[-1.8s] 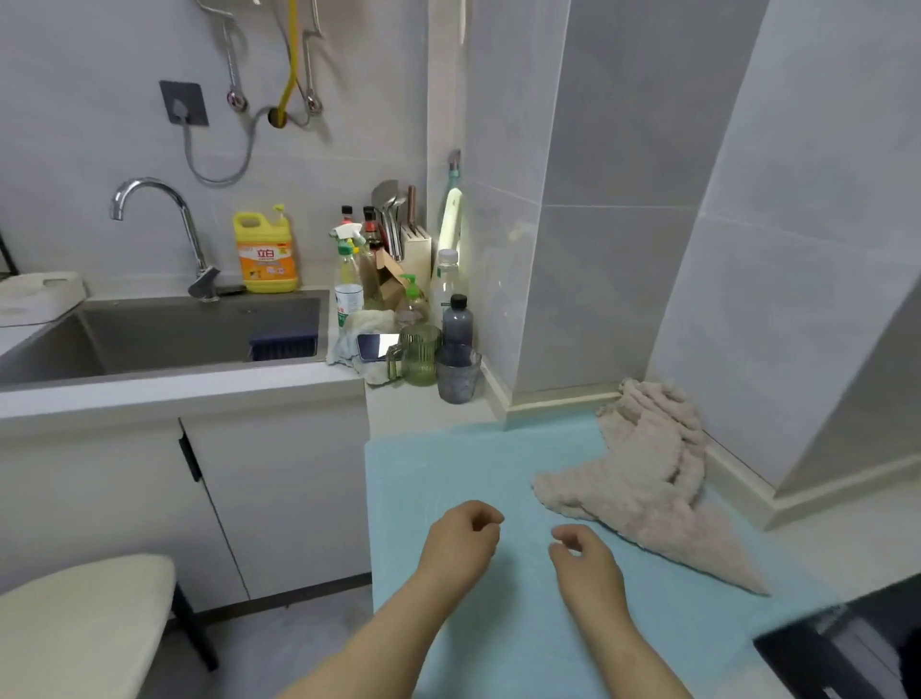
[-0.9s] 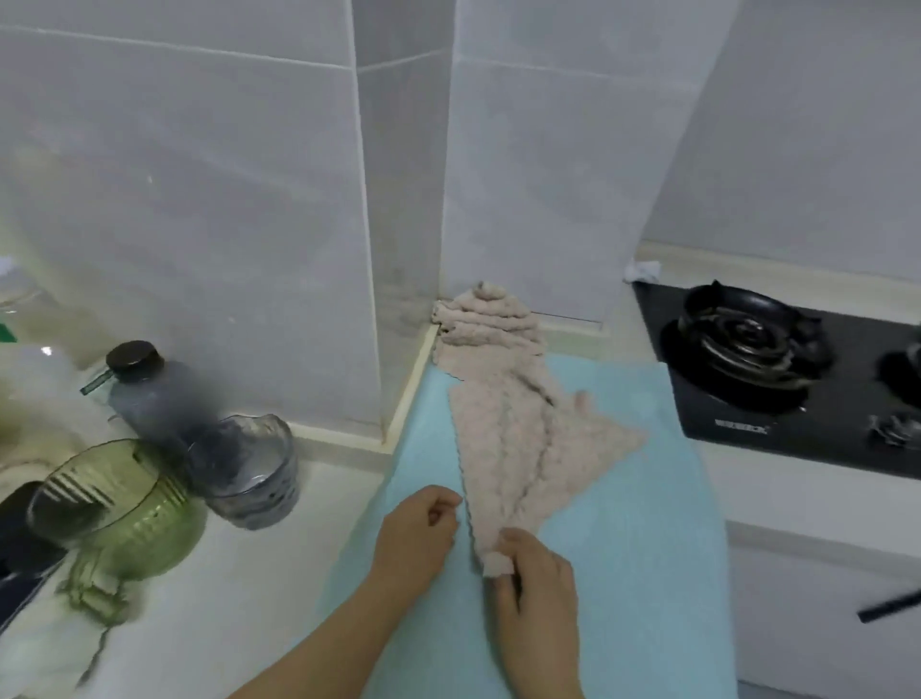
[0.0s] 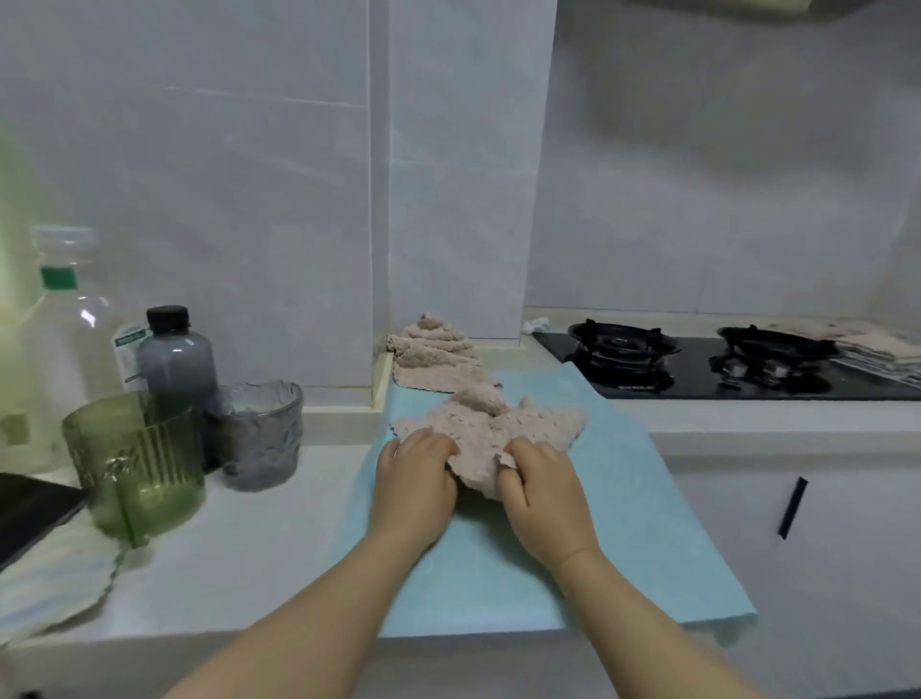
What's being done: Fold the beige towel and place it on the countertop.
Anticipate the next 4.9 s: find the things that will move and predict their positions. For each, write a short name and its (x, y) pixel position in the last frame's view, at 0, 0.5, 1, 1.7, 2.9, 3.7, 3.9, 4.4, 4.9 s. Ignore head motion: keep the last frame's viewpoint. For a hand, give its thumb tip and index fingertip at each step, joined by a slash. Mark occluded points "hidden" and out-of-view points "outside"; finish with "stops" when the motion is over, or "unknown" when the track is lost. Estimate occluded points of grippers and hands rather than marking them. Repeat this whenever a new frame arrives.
beige waffle-textured towel: (489, 432) (496, 459) (483, 483) (460, 490) (493, 472) (484, 465) (488, 462) (489, 458) (488, 472)
left hand: (442, 456)/(459, 444) (479, 455)/(484, 469) (437, 406)/(461, 402) (437, 415)/(428, 422) (403, 399)/(412, 373) (426, 485)/(427, 485) (448, 537)/(450, 501) (419, 487)/(419, 483) (394, 503)/(409, 487)
right hand: (506, 467)/(513, 484) (543, 433)/(536, 439) (538, 433)/(527, 427) (471, 437)/(464, 419) (565, 405)/(566, 382) (547, 470)/(563, 479) (516, 529)/(529, 503) (553, 508)/(535, 479) (615, 498)/(584, 472)

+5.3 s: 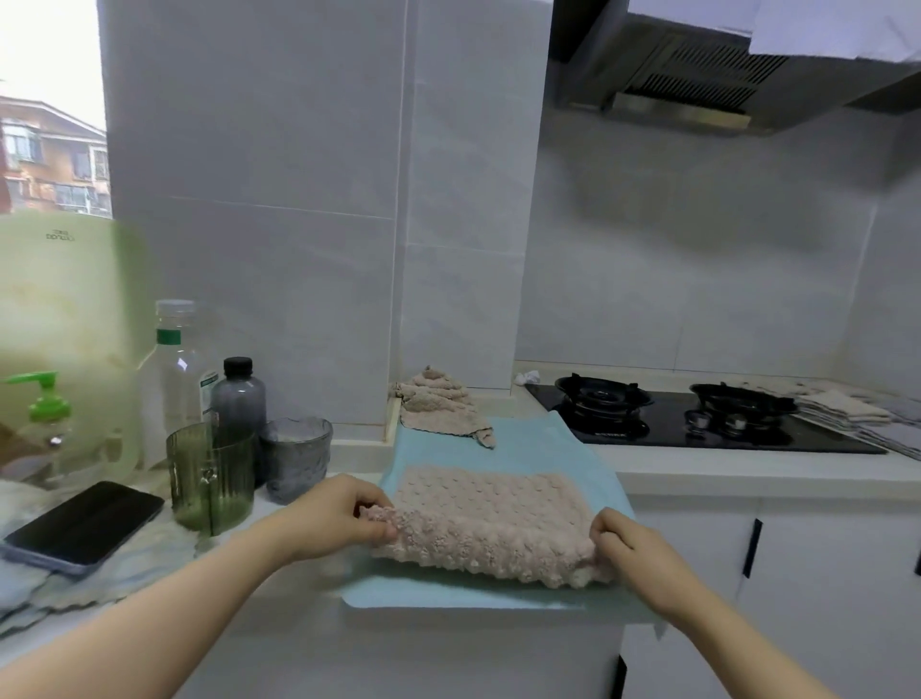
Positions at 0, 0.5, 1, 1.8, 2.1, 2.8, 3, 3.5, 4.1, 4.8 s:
beige waffle-textured towel: (492, 526) (500, 507) (502, 514) (486, 494) (489, 489) (494, 489) (493, 491) (492, 488) (471, 488) (440, 480)
left hand: (400, 534)/(399, 528) (398, 444)/(405, 454) (414, 458)/(423, 458) (410, 444)/(418, 437) (417, 447)/(414, 433) (400, 492)/(407, 488) (427, 473)/(422, 466) (476, 530)/(491, 509) (424, 450)/(430, 443) (419, 467)/(424, 441)
right hand: (590, 534)/(597, 551) (589, 479)/(595, 496) (569, 485)/(573, 483) (554, 455)/(559, 440) (565, 469)/(581, 456) (600, 501)/(594, 493) (586, 492)/(602, 494) (580, 482)/(597, 498) (528, 421)/(536, 421) (458, 479)/(457, 480)

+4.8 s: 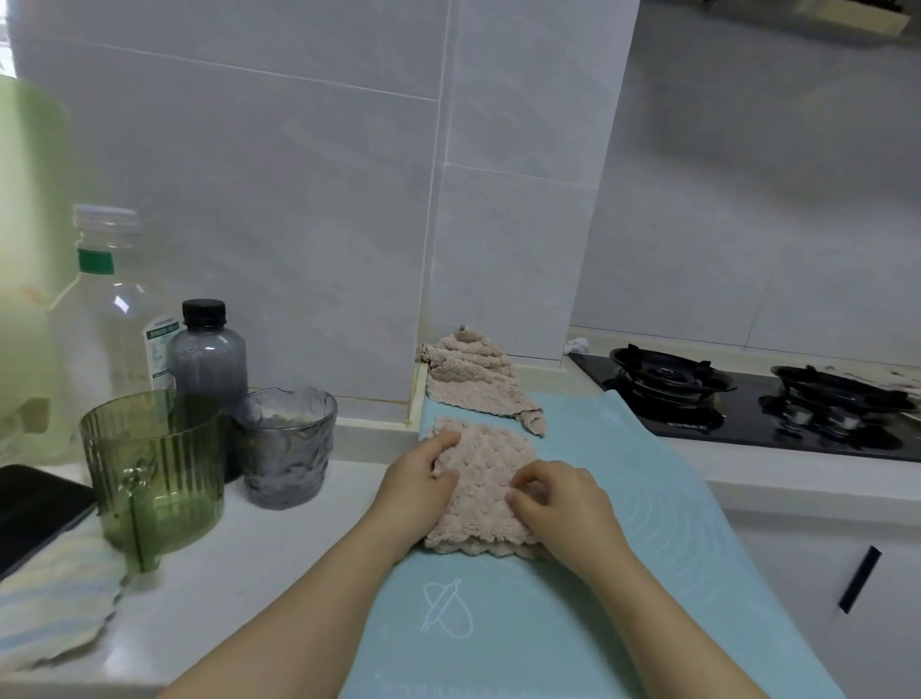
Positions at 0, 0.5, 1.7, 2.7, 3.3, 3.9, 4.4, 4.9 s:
beige waffle-textured towel: (482, 487) (485, 496) (494, 501) outside outside outside outside outside
left hand: (453, 465)/(460, 429) (457, 462)/(456, 410) (479, 490)/(431, 483) outside outside outside outside outside
right hand: (509, 489)/(506, 489) (521, 448)/(508, 415) (522, 485)/(547, 499) outside outside outside outside outside

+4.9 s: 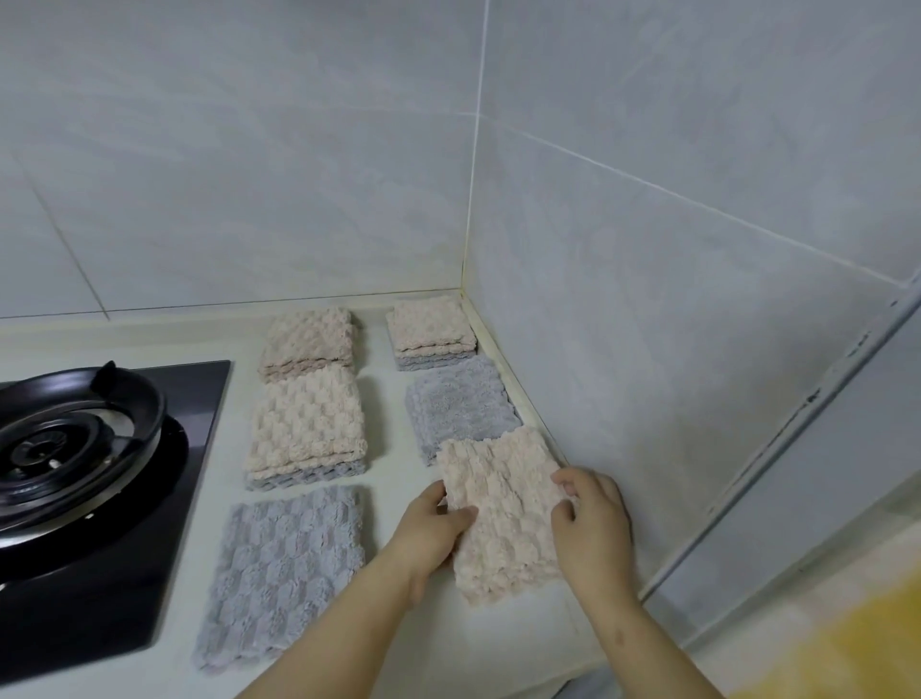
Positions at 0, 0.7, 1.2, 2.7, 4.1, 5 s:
left hand: (473, 513)/(477, 491) (489, 502)/(477, 462) (489, 510)/(472, 471) unknown
right hand: (570, 506)/(551, 475) (508, 511)/(505, 509) (521, 505)/(508, 455) unknown

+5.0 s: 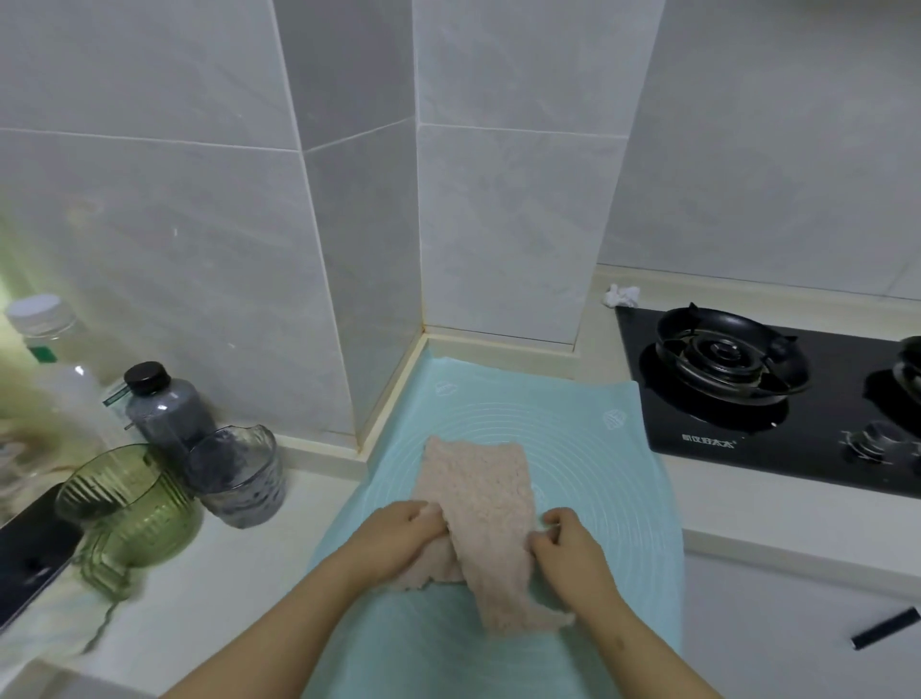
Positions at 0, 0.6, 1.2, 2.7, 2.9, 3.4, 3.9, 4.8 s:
beige fluffy towel: (478, 526) (446, 547) (464, 520) (483, 517) (483, 520) (488, 538) (495, 540) (504, 525)
left hand: (448, 508)/(445, 542) (440, 465)/(439, 470) (473, 451)/(465, 454) (419, 614)/(422, 547) (401, 592)/(401, 589) (403, 627)/(411, 595) (341, 644)/(389, 600) (386, 537)/(394, 532)
right hand: (536, 526)/(534, 514) (479, 506)/(457, 515) (477, 481)/(474, 486) (523, 645)/(525, 607) (542, 630)/(535, 639) (596, 624)/(585, 610) (604, 642)/(578, 612) (593, 592)/(588, 589)

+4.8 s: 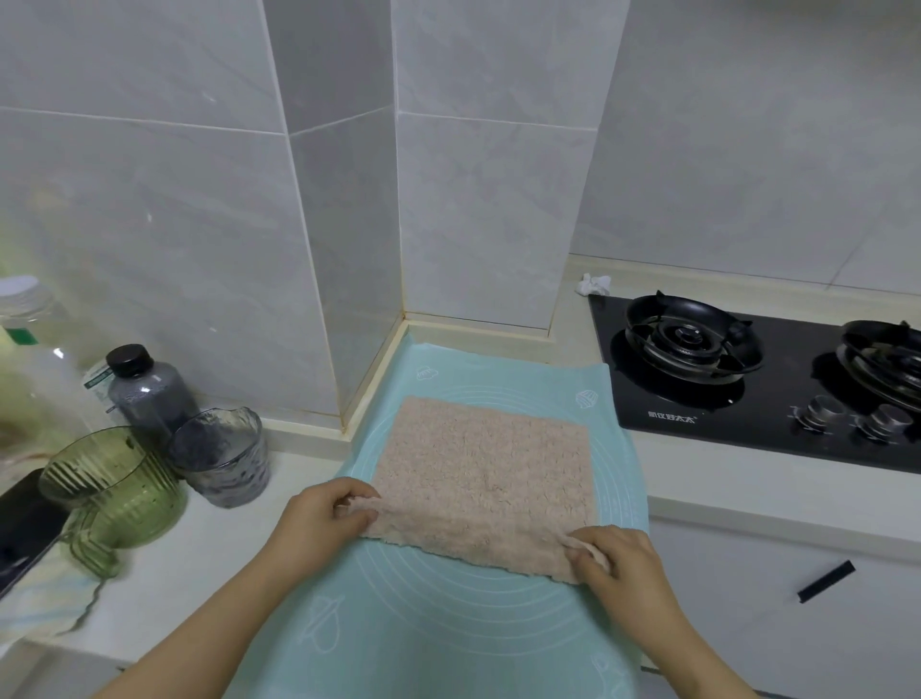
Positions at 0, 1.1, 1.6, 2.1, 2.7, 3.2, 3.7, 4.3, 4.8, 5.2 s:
beige fluffy towel: (484, 487) (490, 510) (491, 503) (493, 506) (462, 495) (446, 491) (430, 484) (476, 478) (776, 567) outside
left hand: (372, 509)/(379, 504) (386, 433)/(403, 428) (389, 429)/(401, 426) (488, 498)/(470, 457) (423, 406)/(448, 429) (439, 460)/(448, 457) (398, 483)/(386, 456) (441, 468)/(461, 446) (755, 530)/(742, 497) outside
right hand: (566, 551)/(560, 547) (587, 475)/(580, 481) (586, 470)/(578, 476) (569, 511)/(601, 505) (492, 455)/(486, 465) (464, 466)/(452, 471) (465, 478)/(475, 477) (496, 469)/(485, 474) (831, 573)/(804, 561) outside

